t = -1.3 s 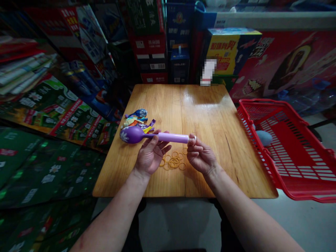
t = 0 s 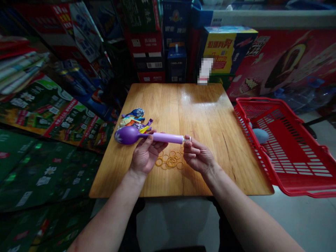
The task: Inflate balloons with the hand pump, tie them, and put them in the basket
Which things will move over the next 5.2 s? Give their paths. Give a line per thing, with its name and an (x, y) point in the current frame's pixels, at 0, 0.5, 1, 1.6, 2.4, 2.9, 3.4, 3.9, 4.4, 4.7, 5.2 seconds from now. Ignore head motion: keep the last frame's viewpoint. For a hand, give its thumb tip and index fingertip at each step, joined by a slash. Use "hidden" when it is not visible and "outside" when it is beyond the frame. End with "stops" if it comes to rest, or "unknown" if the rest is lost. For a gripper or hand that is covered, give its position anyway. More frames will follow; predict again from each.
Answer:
lilac hand pump: (167, 138) (169, 139) (168, 139) (167, 138) (165, 138) (167, 138) (160, 135) (157, 133) (153, 132) (168, 139) (166, 138)
purple balloon with white print: (127, 136) (124, 142) (125, 138) (124, 134) (117, 135) (123, 137) (113, 134) (110, 133) (104, 134) (122, 139) (124, 133)
left hand: (153, 136)/(156, 132) (155, 138)/(157, 133) (152, 136)/(155, 132) (150, 135)/(154, 131) (148, 135)/(151, 129) (153, 136)/(156, 132) (143, 133)/(147, 128) (142, 133)/(145, 128) (137, 131)/(141, 126) (153, 137)/(157, 132) (149, 134)/(152, 130)
right hand: (187, 139)/(188, 138) (187, 139)/(188, 137) (187, 140)/(188, 138) (189, 138)/(190, 137) (193, 138)/(194, 136) (186, 140)/(187, 138) (193, 137)/(194, 136) (196, 135)/(197, 134) (195, 135)/(197, 134) (187, 139)/(188, 139) (189, 139)/(190, 137)

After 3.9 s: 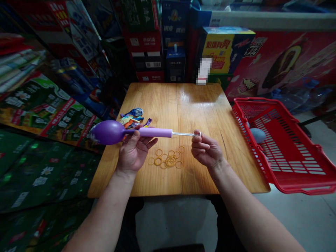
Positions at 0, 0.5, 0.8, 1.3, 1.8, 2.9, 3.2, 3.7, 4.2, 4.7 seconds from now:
lilac hand pump: (155, 132) (152, 131) (167, 138) (164, 137) (165, 138) (168, 138) (166, 138) (161, 137) (153, 133) (151, 133)
purple balloon with white print: (108, 132) (102, 133) (120, 139) (122, 132) (122, 136) (122, 135) (123, 134) (114, 132) (110, 131) (110, 135)
left hand: (140, 132)/(143, 127) (136, 131)/(139, 126) (152, 136)/(155, 132) (147, 133)/(151, 130) (150, 135)/(153, 131) (153, 136)/(155, 132) (152, 135)/(155, 132) (144, 134)/(147, 130) (140, 133)/(143, 129) (138, 132)/(142, 129)
right hand: (194, 135)/(195, 134) (193, 135)/(195, 134) (185, 139)/(186, 138) (188, 138)/(188, 137) (185, 139)/(184, 138) (187, 138)/(187, 138) (185, 138)/(186, 138) (189, 138)/(190, 137) (192, 136)/(192, 135) (193, 135)/(194, 134)

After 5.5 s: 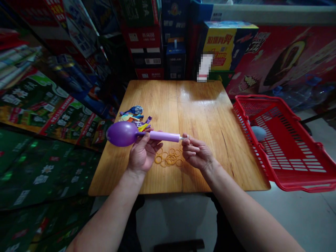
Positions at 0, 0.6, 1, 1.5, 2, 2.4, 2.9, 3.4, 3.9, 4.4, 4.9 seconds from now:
lilac hand pump: (164, 137) (160, 135) (165, 137) (166, 137) (166, 137) (164, 139) (165, 139) (161, 136) (165, 137) (161, 138) (154, 133)
purple balloon with white print: (122, 134) (119, 134) (126, 132) (121, 134) (124, 134) (122, 132) (118, 135) (115, 129) (121, 134) (114, 135) (109, 131)
left hand: (147, 132)/(151, 129) (143, 131)/(147, 127) (151, 134)/(154, 130) (152, 135)/(155, 130) (149, 133)/(153, 130) (148, 135)/(152, 131) (147, 134)/(152, 130) (144, 132)/(148, 128) (149, 134)/(153, 130) (143, 133)/(147, 129) (137, 130)/(142, 126)

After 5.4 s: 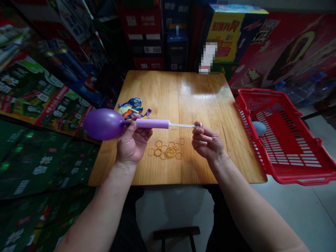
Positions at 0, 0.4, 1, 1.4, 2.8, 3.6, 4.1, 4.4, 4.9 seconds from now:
lilac hand pump: (152, 124) (166, 130) (165, 129) (166, 130) (165, 131) (157, 125) (166, 129) (155, 125) (162, 128)
purple balloon with white print: (104, 124) (118, 125) (121, 124) (116, 126) (118, 126) (110, 119) (119, 122) (110, 120) (115, 121)
left hand: (137, 122)/(142, 118) (151, 126)/(154, 123) (151, 126)/(154, 122) (148, 125)/(151, 122) (150, 126)/(153, 122) (140, 121)/(145, 119) (151, 125)/(154, 122) (139, 121)/(144, 118) (145, 123)/(149, 120)
right hand: (194, 126)/(196, 125) (185, 130)/(186, 130) (184, 131)/(185, 130) (188, 129)/(189, 128) (185, 130)/(185, 130) (192, 127)/(193, 126) (185, 129)/(186, 129) (191, 127)/(192, 126) (190, 128)/(190, 127)

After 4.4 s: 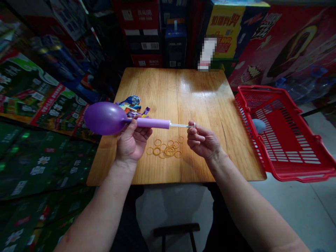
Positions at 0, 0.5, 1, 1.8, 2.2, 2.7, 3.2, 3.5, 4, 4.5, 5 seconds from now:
lilac hand pump: (153, 123) (161, 126) (162, 125) (165, 128) (157, 124) (153, 121) (160, 125) (164, 128) (157, 124) (164, 128) (163, 127)
purple balloon with white print: (106, 118) (111, 120) (109, 119) (118, 122) (107, 123) (106, 119) (113, 121) (117, 123) (112, 118) (116, 126) (118, 118)
left hand: (136, 119)/(141, 117) (142, 121)/(146, 118) (142, 121)/(147, 117) (149, 124)/(152, 120) (141, 120)/(145, 117) (138, 118)/(142, 116) (142, 119)/(146, 117) (147, 123)/(150, 119) (140, 120)/(145, 118) (149, 123)/(153, 120) (147, 122)/(152, 119)
right hand: (190, 125)/(191, 124) (189, 126)/(189, 125) (189, 126)/(188, 125) (184, 128)/(184, 127) (189, 124)/(190, 124) (193, 124)/(194, 122) (188, 125)/(188, 125) (186, 127)/(186, 127) (190, 125)/(190, 124) (184, 127)/(185, 127) (183, 126)/(183, 126)

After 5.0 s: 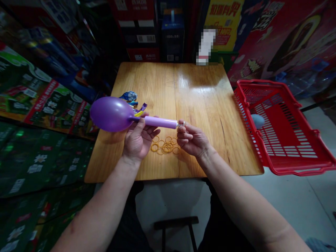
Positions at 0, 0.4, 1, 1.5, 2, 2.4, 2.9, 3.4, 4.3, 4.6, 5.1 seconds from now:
lilac hand pump: (160, 122) (153, 118) (160, 122) (162, 123) (153, 119) (161, 123) (162, 123) (162, 124) (160, 122) (147, 117) (161, 124)
purple balloon with white print: (112, 114) (104, 114) (111, 118) (115, 115) (98, 116) (109, 117) (109, 116) (111, 116) (110, 115) (93, 114) (107, 114)
left hand: (143, 118)/(148, 114) (135, 114)/(140, 112) (142, 117)/(147, 115) (145, 119)/(149, 116) (135, 115)/(140, 113) (143, 118)/(148, 115) (145, 120)/(149, 117) (143, 119)/(147, 116) (144, 118)/(148, 116) (129, 113)/(135, 112) (142, 118)/(147, 116)
right hand: (181, 122)/(181, 122) (190, 118)/(191, 117) (184, 120)/(185, 120) (182, 122)/(183, 122) (187, 119)/(188, 118) (183, 122)/(183, 121) (182, 122)/(182, 122) (183, 121)/(183, 122) (181, 122)/(181, 122) (190, 117)/(190, 117) (182, 122)/(181, 122)

